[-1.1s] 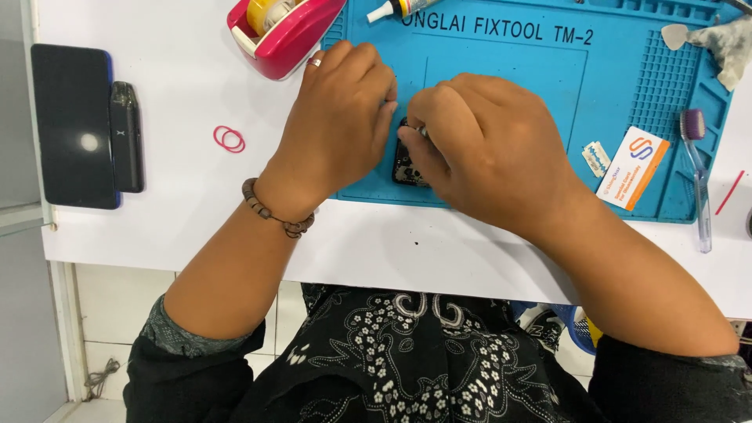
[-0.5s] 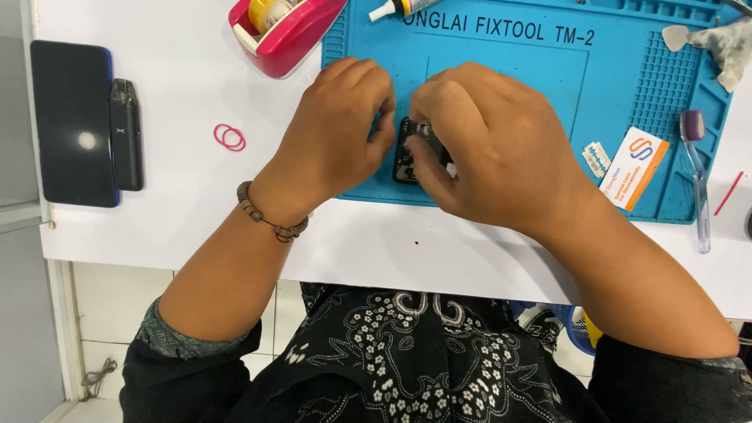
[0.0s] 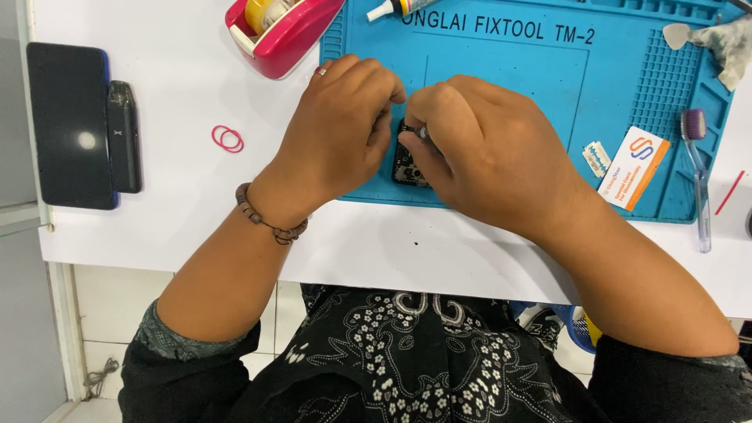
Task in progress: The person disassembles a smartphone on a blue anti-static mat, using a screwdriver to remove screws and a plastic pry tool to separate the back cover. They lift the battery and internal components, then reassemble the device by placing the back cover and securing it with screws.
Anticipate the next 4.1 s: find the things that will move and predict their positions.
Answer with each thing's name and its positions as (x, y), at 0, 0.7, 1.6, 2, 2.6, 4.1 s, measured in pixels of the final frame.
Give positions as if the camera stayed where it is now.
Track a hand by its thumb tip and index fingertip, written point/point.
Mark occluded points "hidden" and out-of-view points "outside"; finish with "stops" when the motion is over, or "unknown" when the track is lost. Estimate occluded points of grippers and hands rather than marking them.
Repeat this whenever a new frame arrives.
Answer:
small gray screwdriver: (424, 133) (439, 114) (439, 109) (440, 116) (436, 127) (461, 93)
left hand: (378, 111)/(393, 109) (376, 138)/(399, 145) (369, 136)/(385, 142) (366, 133)/(379, 141) (371, 118)/(393, 116) (374, 128)/(408, 120)
right hand: (417, 126)/(426, 123) (411, 126)/(435, 95) (418, 118)/(434, 95) (391, 120)/(444, 104) (412, 134)/(443, 116) (440, 98)/(464, 86)

